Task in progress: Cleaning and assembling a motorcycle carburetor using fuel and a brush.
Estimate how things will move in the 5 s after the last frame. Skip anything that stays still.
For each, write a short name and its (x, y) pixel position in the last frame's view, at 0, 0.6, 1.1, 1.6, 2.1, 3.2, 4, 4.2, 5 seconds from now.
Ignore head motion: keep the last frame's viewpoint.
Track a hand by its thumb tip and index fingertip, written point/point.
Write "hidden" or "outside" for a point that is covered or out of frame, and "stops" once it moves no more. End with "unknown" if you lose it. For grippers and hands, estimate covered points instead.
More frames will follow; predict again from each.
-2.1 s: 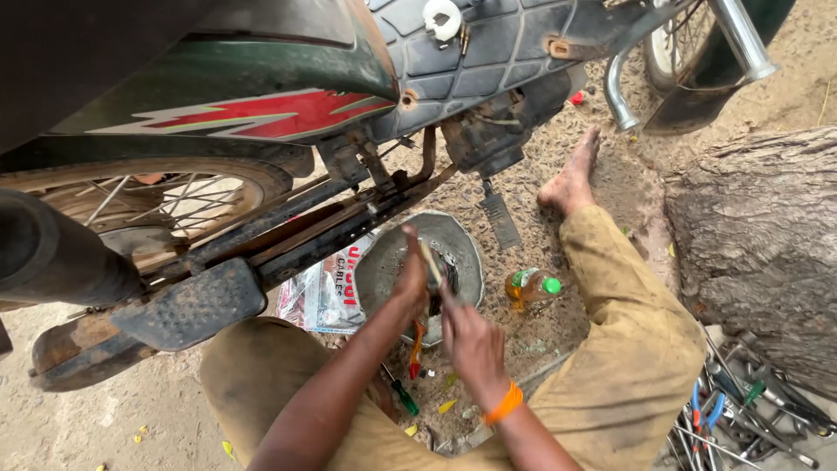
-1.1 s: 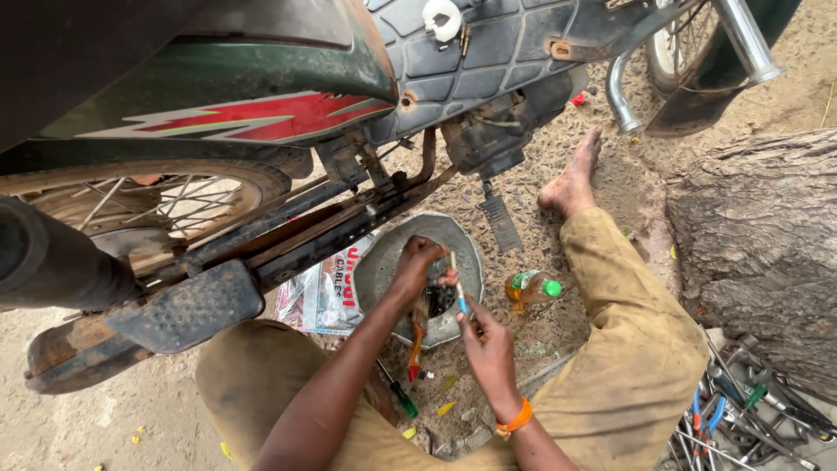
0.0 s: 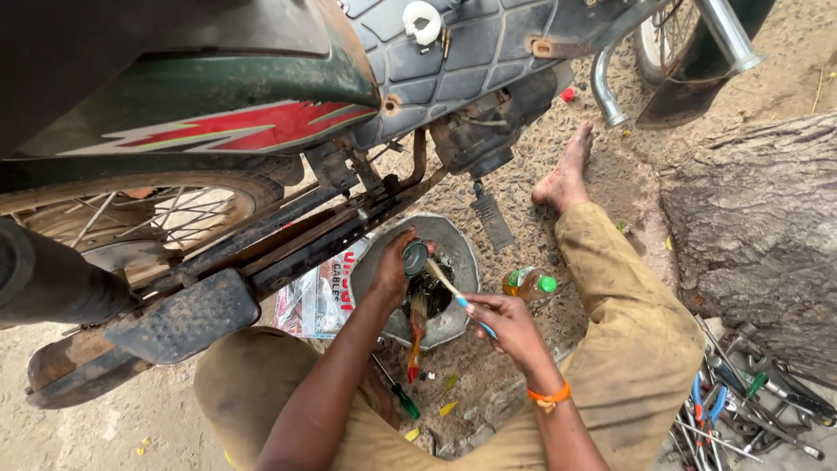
round metal carburetor float bowl: (415, 258) (423, 255) (415, 251) (426, 260) (422, 258) (419, 261) (433, 259) stops
plastic fuel bottle with green cap: (526, 284) (511, 289) (556, 260) (587, 265) (566, 277) (572, 278) (567, 273) stops
left hand: (409, 232)/(431, 243) (422, 232)/(437, 247) (408, 227)/(431, 242) (423, 229)/(448, 247) (416, 233)/(438, 240) (405, 219)/(431, 252) (423, 235)/(437, 241) (424, 237)/(439, 240) (426, 233)/(452, 246)
right hand: (468, 310)/(459, 298) (511, 277)/(516, 273) (563, 260)/(547, 259) (570, 277)/(589, 246) (543, 289)/(573, 261) (548, 288)/(581, 258) (541, 280)/(571, 254) stops

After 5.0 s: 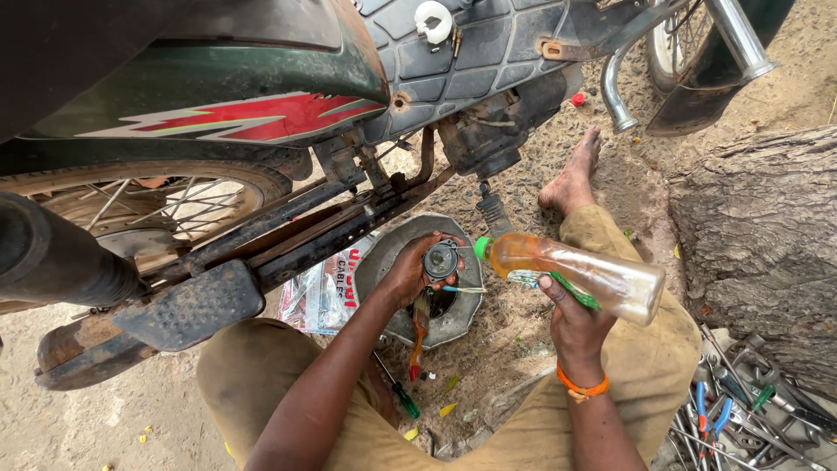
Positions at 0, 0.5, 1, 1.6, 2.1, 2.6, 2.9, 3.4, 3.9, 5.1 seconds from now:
round metal carburetor float bowl: (441, 259) (444, 259) (428, 247) (442, 241) (439, 246) (419, 244) (418, 258) (426, 274) (436, 275) hidden
plastic fuel bottle with green cap: (572, 272) (570, 271) (577, 276) (576, 271) (586, 262) (592, 275) (602, 298) (602, 310) (605, 297) (600, 267)
left hand: (434, 232)/(461, 246) (436, 238)/(460, 239) (436, 241)/(436, 241) (439, 244)/(441, 237) (447, 254)/(443, 229) (429, 252)/(421, 227) (419, 251)/(417, 240) (398, 253)/(437, 269) (426, 261)/(435, 252) (543, 19)/outside
right hand: (549, 281)/(578, 253) (545, 281)/(580, 254) (544, 279)/(572, 257) (545, 276)/(573, 255) (570, 262)/(586, 245) (577, 269)/(590, 251) (563, 289)/(593, 261) (546, 296)/(572, 270) (561, 285)/(587, 261) (592, 260)/(576, 253)

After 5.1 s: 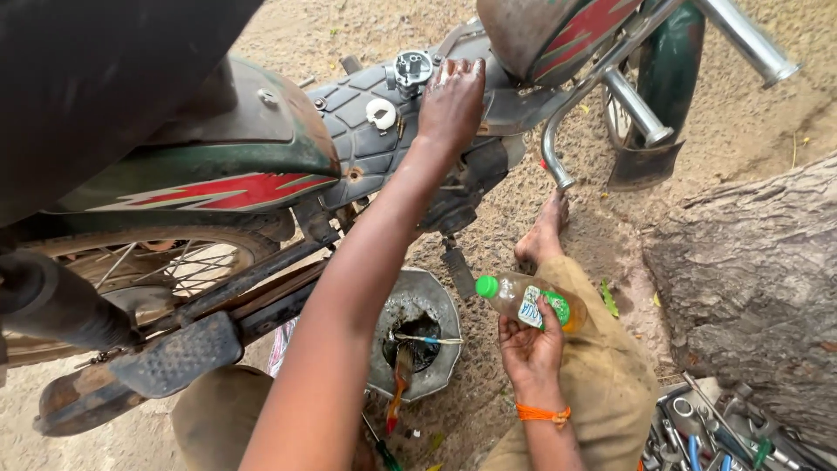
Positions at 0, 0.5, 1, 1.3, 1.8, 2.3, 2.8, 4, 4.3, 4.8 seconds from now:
plastic fuel bottle with green cap: (532, 302) (504, 326) (494, 341) stops
left hand: (479, 100)/(477, 59) (414, 299)/(407, 292) (408, 311)/(401, 302) (404, 314)/(403, 307) (397, 317)/(401, 311) (399, 311)/(396, 301) (396, 310)/(392, 301) (401, 314)/(392, 305) stops
right hand: (542, 299)/(532, 293) (523, 312)/(509, 304) (532, 355)/(513, 349) (425, 365)/(426, 368) (399, 349)/(408, 340) (391, 356)/(395, 333) (402, 339)/(412, 324) (427, 346)/(429, 344) (430, 356)/(429, 354) (429, 323)/(416, 326)

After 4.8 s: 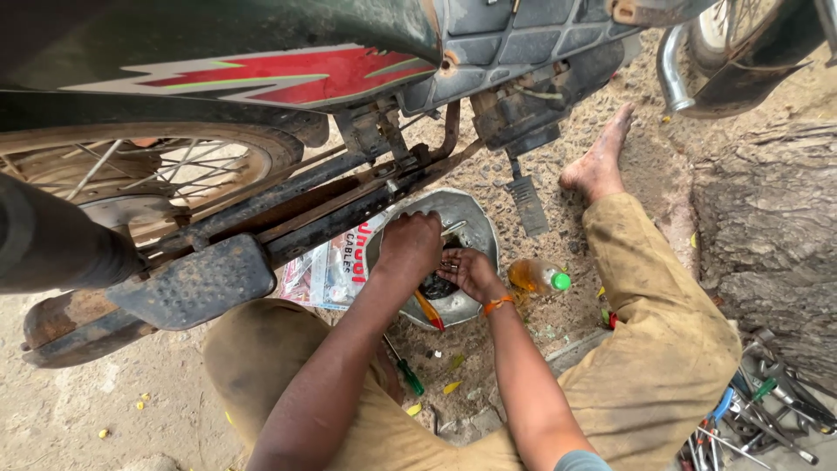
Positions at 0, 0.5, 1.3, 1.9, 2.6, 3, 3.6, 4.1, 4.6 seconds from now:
grey metal basin: (433, 256) (436, 261) (427, 267) (420, 261) (424, 249) (427, 253) (431, 256) (456, 214) (454, 215)
paintbrush with orange and red handle: (426, 307) (426, 307) (426, 307) (426, 307) (426, 307) (426, 307) (426, 307) (426, 307) (482, 200)
bunch of small metal screws: (451, 266) (449, 252) (483, 155) outside stops
left hand: (434, 244)/(427, 226) (427, 232)/(426, 222) (429, 242)/(428, 234) (424, 247)/(427, 242) (422, 250)/(423, 246) (426, 226)/(426, 213) (447, 140)/(414, 101) (463, 112)/(440, 102) (432, 96)/(432, 82)
right hand: (457, 251)/(444, 254) (456, 256)/(450, 255) outside (570, 87)/(559, 89) (419, 269)/(422, 269) (433, 269)/(430, 261) (394, 325)/(404, 284) (440, 275)/(445, 250) (479, 228)/(481, 218)

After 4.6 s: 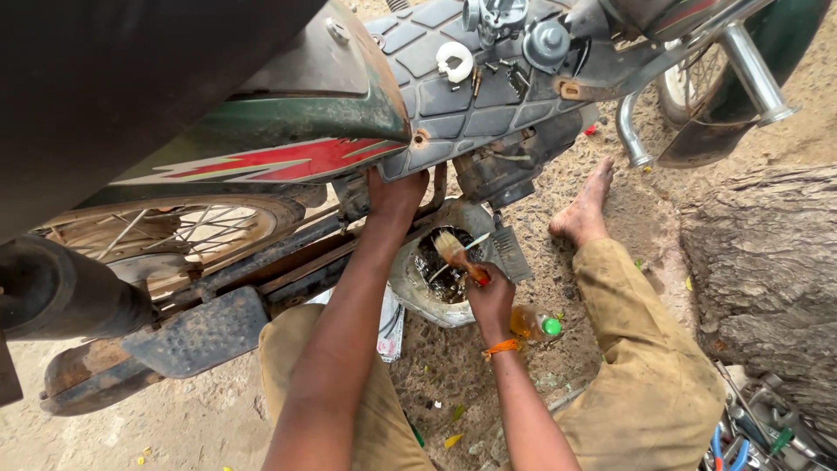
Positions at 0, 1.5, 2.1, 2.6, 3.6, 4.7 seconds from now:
paintbrush with orange and red handle: (462, 260) (439, 295) (453, 208) (432, 216) (441, 223) (452, 222)
left hand: (420, 160)/(420, 148) (452, 185)/(449, 189) (438, 162)/(427, 146) (434, 160)/(428, 147) (424, 196)/(416, 180) (426, 192)/(416, 171)
right hand: (471, 277)/(473, 267) (438, 299)/(436, 296) (460, 215)/(463, 210) (441, 218)/(447, 208) (441, 221)/(445, 213) (444, 218)/(449, 215)

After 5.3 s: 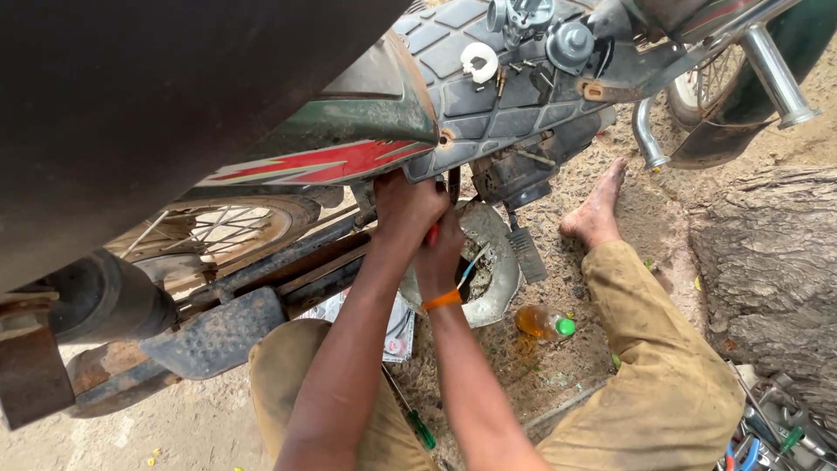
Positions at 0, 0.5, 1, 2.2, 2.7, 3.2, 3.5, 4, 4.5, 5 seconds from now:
plastic fuel bottle with green cap: (543, 322) (543, 322) (543, 322) (543, 322) (553, 355) (573, 287) (514, 260) (486, 261) (481, 257) (482, 255)
paintbrush with orange and red handle: (433, 233) (453, 212) (466, 224) (465, 303) stops
left hand: (440, 193)/(426, 161) (453, 189)/(431, 154) (444, 193)/(434, 162) (455, 188)/(430, 175) (439, 171)/(427, 161) stops
right hand: (413, 213)/(428, 208) (448, 214)/(456, 207) (467, 222)/(468, 217) (497, 311)/(486, 289) (540, 333)/(544, 331) (587, 271)/(589, 248) (536, 235)/(577, 220) (515, 231)/(568, 196) stops

